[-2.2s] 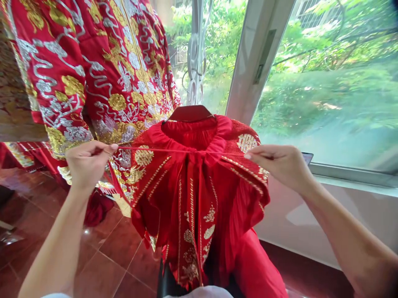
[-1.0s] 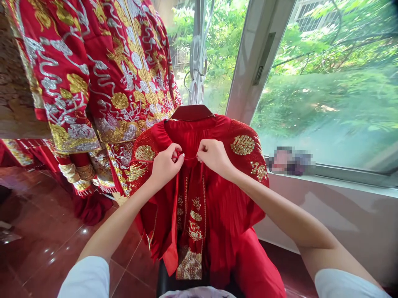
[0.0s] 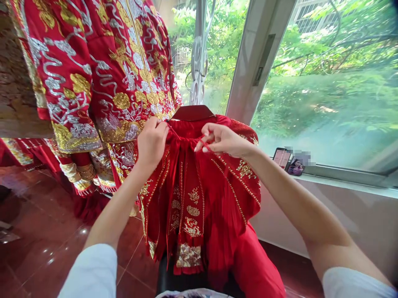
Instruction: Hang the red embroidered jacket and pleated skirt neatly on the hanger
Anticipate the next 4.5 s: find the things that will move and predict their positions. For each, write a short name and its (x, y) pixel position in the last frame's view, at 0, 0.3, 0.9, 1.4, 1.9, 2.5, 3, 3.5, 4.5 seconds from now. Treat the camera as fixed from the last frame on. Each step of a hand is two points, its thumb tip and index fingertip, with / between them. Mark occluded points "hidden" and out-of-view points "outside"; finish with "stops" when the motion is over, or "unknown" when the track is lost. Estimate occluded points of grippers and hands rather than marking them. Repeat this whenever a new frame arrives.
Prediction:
left hand: (167, 129)/(169, 131) (196, 135)/(190, 137) (184, 141)/(185, 140) (179, 139)/(176, 136) (178, 139)/(175, 138) (175, 139)/(167, 141) (166, 124)/(166, 123) (168, 122)/(164, 134) (164, 118)/(160, 128)
right hand: (202, 148)/(208, 138) (197, 134)/(200, 131) (194, 138)/(190, 134) (200, 135)/(201, 127) (198, 141)/(196, 132) (211, 135)/(214, 133) (239, 126)/(233, 127) (233, 115)/(231, 124) unknown

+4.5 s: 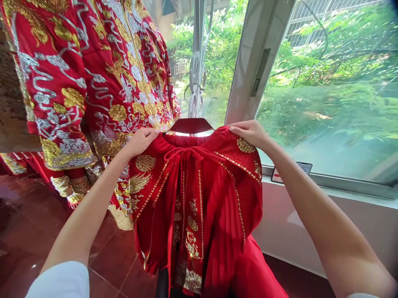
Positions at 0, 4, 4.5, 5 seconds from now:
red pleated skirt: (198, 203) (195, 218) (194, 215) (210, 203)
red jacket with gold phoenix embroidery: (258, 272) hidden (24, 272) (103, 198)
dark wooden hanger: (192, 125) (184, 131) stops

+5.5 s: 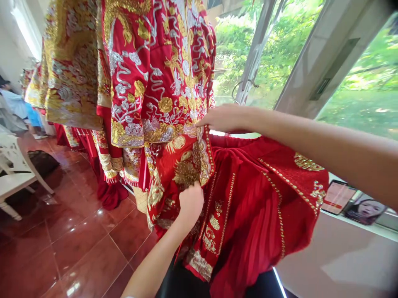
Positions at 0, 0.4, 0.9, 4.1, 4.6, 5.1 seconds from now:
red jacket with gold phoenix embroidery: (180, 174) (186, 182) (187, 179) (190, 166) (187, 159) (187, 158)
left hand: (197, 183)/(196, 182) (199, 160)/(181, 145) (206, 138)/(200, 131) (255, 124)/(260, 119) (260, 116)/(260, 121) (258, 116)/(258, 123)
right hand: (208, 114)/(207, 123) (209, 122)/(196, 126) (210, 124)/(204, 129) (253, 122)/(252, 127) (257, 124)/(258, 123) (265, 129)/(263, 131)

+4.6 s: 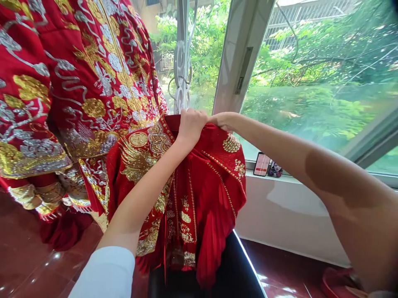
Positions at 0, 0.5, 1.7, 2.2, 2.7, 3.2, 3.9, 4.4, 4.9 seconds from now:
red pleated skirt: (202, 199) (202, 199) (202, 199) (211, 204) (208, 208) (206, 204) (181, 237) stops
red jacket with gold phoenix embroidery: (142, 170) (142, 168) (144, 169) (149, 171) (150, 168) (151, 169) (171, 180) (182, 181) (185, 179)
left hand: (196, 117)/(199, 120) (195, 116)/(198, 122) (198, 115)/(201, 118) (239, 142)/(240, 129) (233, 146)/(227, 137) (226, 136)/(224, 131) (167, 119)/(168, 123) (158, 108)/(144, 120) (151, 149)/(132, 136)
right hand: (199, 123)/(200, 122) (206, 127)/(204, 128) (229, 131)/(229, 130) (263, 112)/(263, 109) (272, 121)/(266, 107) (272, 119)/(274, 93) (203, 155)/(199, 145) (199, 111)/(207, 126) (250, 145)/(244, 146)

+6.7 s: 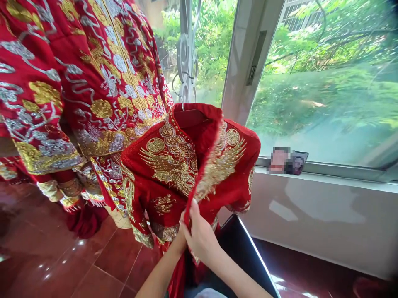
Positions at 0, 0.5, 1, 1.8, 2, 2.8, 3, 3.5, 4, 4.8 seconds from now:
red jacket with gold phoenix embroidery: (190, 170) (192, 174) (189, 179) (189, 176) (195, 177) (187, 176) (187, 176) (188, 169) (192, 163) (191, 160)
right hand: (186, 216)/(188, 193) (240, 219)/(236, 222) (226, 232)/(227, 237) (218, 115)/(233, 126) (215, 111)/(236, 118) (204, 119)/(216, 127) (203, 126)/(208, 124) (207, 204)/(216, 188) (181, 198)/(184, 182) (210, 240)/(213, 234)

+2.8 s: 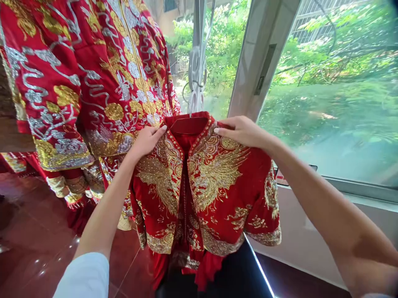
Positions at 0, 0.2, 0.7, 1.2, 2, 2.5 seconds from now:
red jacket with gold phoenix embroidery: (193, 182) (193, 182) (193, 175) (196, 168) (195, 165) (196, 170)
left hand: (171, 124)/(158, 139) (169, 130)/(164, 134) (171, 220)/(170, 225) (187, 205)/(191, 203) (168, 243)/(166, 240) (185, 261)/(183, 253)
right hand: (212, 127)/(224, 135) (212, 133)/(216, 131) (210, 212)/(221, 196) (184, 204)/(188, 188) (211, 250)/(214, 243) (200, 264)/(207, 267)

